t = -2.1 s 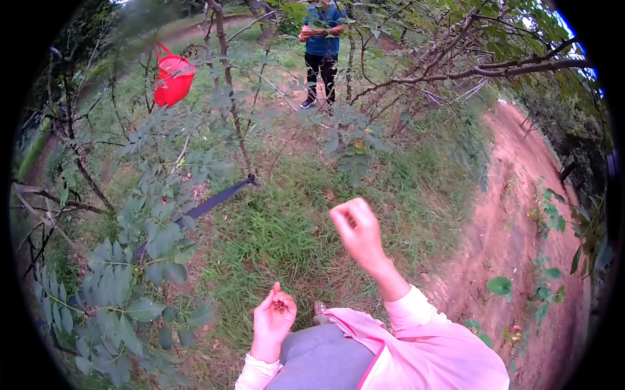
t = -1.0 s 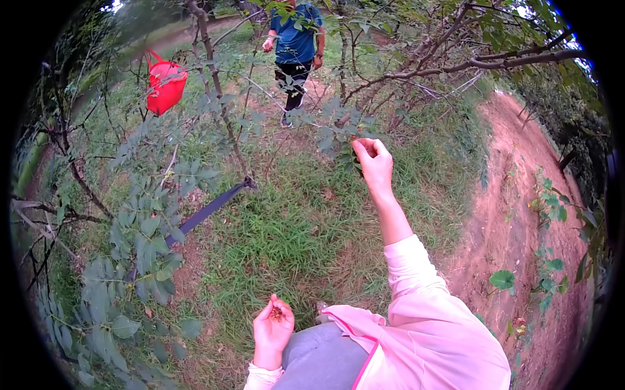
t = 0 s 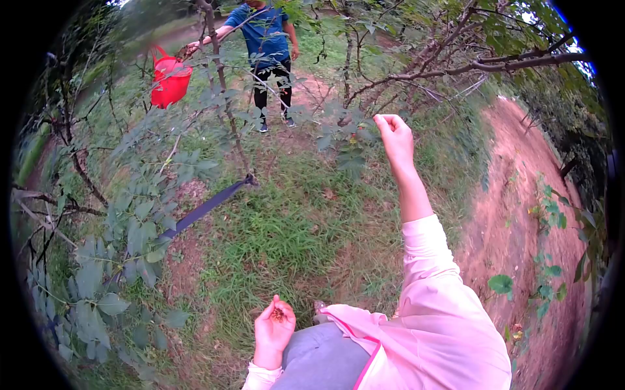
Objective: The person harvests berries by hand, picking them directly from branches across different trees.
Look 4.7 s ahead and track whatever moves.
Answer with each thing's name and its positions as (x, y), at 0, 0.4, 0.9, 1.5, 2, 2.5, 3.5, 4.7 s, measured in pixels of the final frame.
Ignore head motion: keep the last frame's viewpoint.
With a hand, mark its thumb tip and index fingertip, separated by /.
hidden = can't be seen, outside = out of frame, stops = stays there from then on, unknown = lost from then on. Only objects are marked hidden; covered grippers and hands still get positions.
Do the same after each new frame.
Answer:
left hand: (270, 303)/(274, 297) (267, 304)/(269, 298) (262, 308)/(264, 302) (264, 305)/(265, 300) (269, 303)/(270, 298) (265, 308)/(267, 303) (262, 308)/(263, 303) (271, 326)/(290, 327)
right hand: (377, 117)/(379, 120) (354, 111)/(358, 112) (309, 109)/(308, 106) (314, 105)/(314, 102) (338, 83)/(335, 85) (299, 91)/(300, 93) (295, 91)/(298, 88) (296, 371)/(297, 364)

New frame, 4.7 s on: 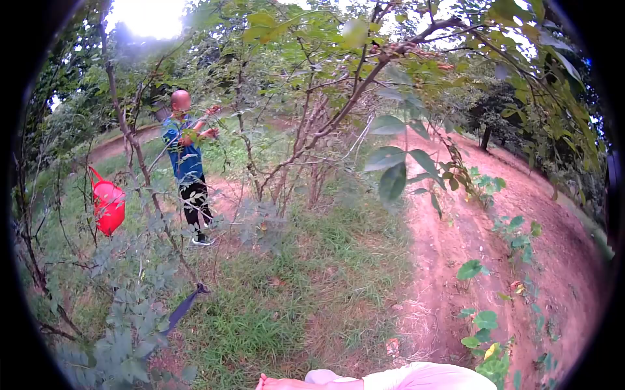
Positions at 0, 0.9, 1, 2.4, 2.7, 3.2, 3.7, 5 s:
leafy berry branch: (430, 49) (430, 49) (430, 49) (593, 168) hidden hidden hidden hidden
left hand: (259, 382)/(275, 379) outside outside outside outside outside outside outside
right hand: outside (431, 345)/(430, 340) (444, 335)/(443, 331) (596, 229)/(591, 227) unknown

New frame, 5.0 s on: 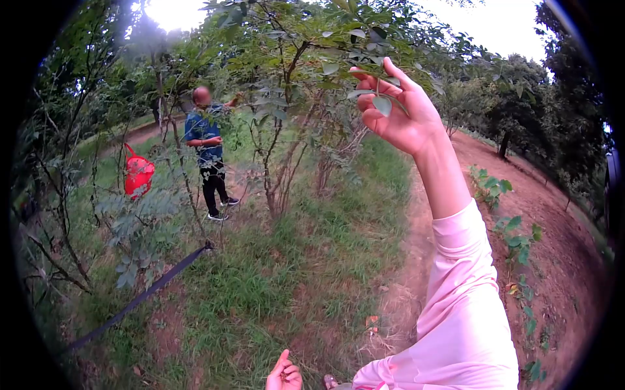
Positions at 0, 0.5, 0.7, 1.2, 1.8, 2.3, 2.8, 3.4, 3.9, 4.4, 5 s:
leafy berry branch: (327, 47) (321, 117) (289, 165) (265, 207) (260, 225) (267, 228) (258, 240) (262, 277) (269, 287) stops
handful of small red berries: hidden hidden hidden hidden hidden hidden (271, 277) (267, 314) (273, 320) stops
left hand: (284, 361)/(285, 350) (246, 345)/(256, 345) (237, 332)/(247, 327) (251, 305)/(257, 300) (270, 277)/(270, 274) (286, 270)/(284, 265) (291, 277)/(293, 273) (284, 311)/(284, 307) (291, 316)/(290, 313) stops
right hand: (389, 62)/(357, 76) (363, 208)/(353, 226) (326, 294)/(320, 305) (296, 344)/(299, 344) (299, 352)/(299, 346) (305, 352)/(302, 343) (307, 366)/(301, 355) (337, 334)/(335, 332) (329, 337)/(327, 339) (333, 341)/(332, 344) (329, 343)/(328, 346)

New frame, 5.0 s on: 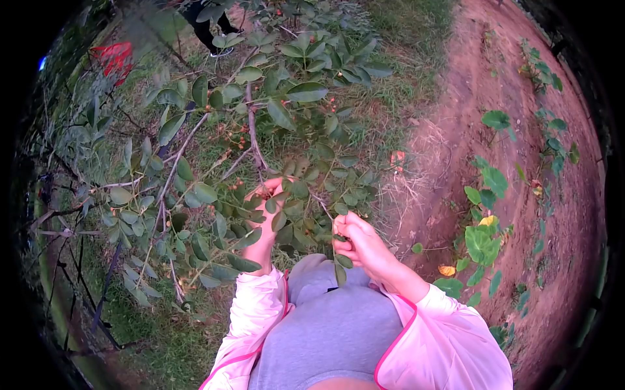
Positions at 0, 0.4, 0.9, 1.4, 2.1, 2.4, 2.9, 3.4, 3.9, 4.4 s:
leafy berry branch: (254, 136) (244, 135) (220, 133) (227, 133) (201, 132) (202, 129) (212, 108) (224, 102) (223, 101) (215, 109)
left hand: (284, 187)/(285, 178) (275, 183)/(276, 175) (252, 189)/(255, 176) (259, 181)/(260, 172) (222, 171)/(230, 178) (226, 164)/(231, 170) (221, 164)/(248, 139) (239, 159)/(250, 140) (241, 159)/(249, 142) (235, 162)/(245, 143)
right hand: (340, 228)/(338, 233) (352, 254)/(358, 258) (375, 214)/(370, 217) (353, 223)/(358, 221) (419, 237)/(414, 244) (395, 243)/(389, 256) (354, 223)/(356, 209) (340, 220)/(353, 212) (340, 219)/(351, 213) (385, 263)/(375, 267)

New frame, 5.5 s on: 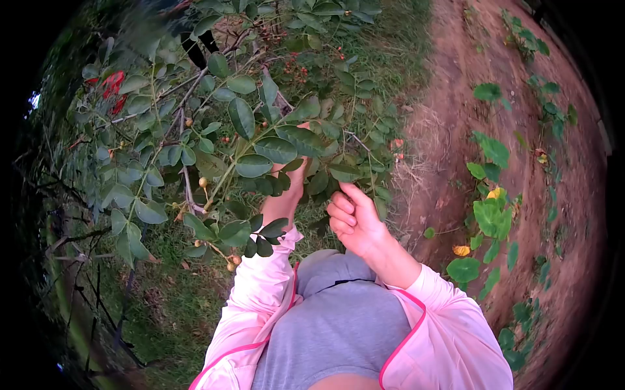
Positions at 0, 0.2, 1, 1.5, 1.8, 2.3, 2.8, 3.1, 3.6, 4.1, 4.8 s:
leafy berry branch: (259, 107) (259, 107) (240, 103) (249, 98) (253, 100) (276, 78) (294, 64) (299, 64) (287, 69) (284, 69) (268, 78)
left hand: (306, 141)/(304, 130) (303, 139)/(303, 127) (289, 131)/(289, 121) (289, 134)/(292, 132) (291, 137)/(297, 134) (315, 126)/(320, 120) (330, 119)/(329, 109) (340, 121)/(332, 109) (330, 105)/(332, 113) (315, 125)/(321, 125) (308, 109)/(310, 110)
right hand: (342, 184)/(347, 194) (338, 186)/(342, 190) (331, 235)/(322, 247) (289, 142)/(292, 135) (288, 146)/(296, 138) (328, 157)/(309, 159) (345, 116)/(335, 123) (335, 115)/(330, 127) (354, 150)/(344, 156) (305, 99)/(297, 97) (307, 144)/(313, 142)

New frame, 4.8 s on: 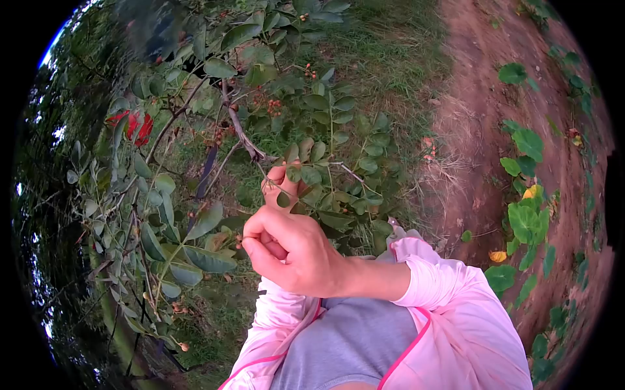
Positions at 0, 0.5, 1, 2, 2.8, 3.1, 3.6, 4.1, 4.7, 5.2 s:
leafy berry branch: (241, 135) (251, 136) (271, 136) (267, 136) (261, 148) (250, 144) (236, 151) (230, 147) (231, 149) (234, 156)
bunch of berries with stems and small leaves: hidden (294, 203) hidden hidden (331, 295) (318, 306) (298, 308) (263, 305) (244, 302) (255, 298)
left hand: (289, 159)/(294, 158) (284, 182)/(287, 171) (299, 167)/(304, 163) (301, 186)/(305, 163) (302, 167)/(306, 166) (301, 173)/(306, 170) (292, 176)/(298, 165) (289, 175)/(298, 163) (291, 178)/(297, 169) (287, 182)/(289, 170)
right hand: (251, 243)/(255, 241) (291, 216)/(267, 210) (255, 226)/(270, 206) (290, 223)/(292, 210) (329, 280)/(324, 287) (316, 293)/(314, 297) (299, 292)/(281, 299) (234, 278)/(234, 260) (206, 275)/(207, 260) (233, 270)/(241, 266)

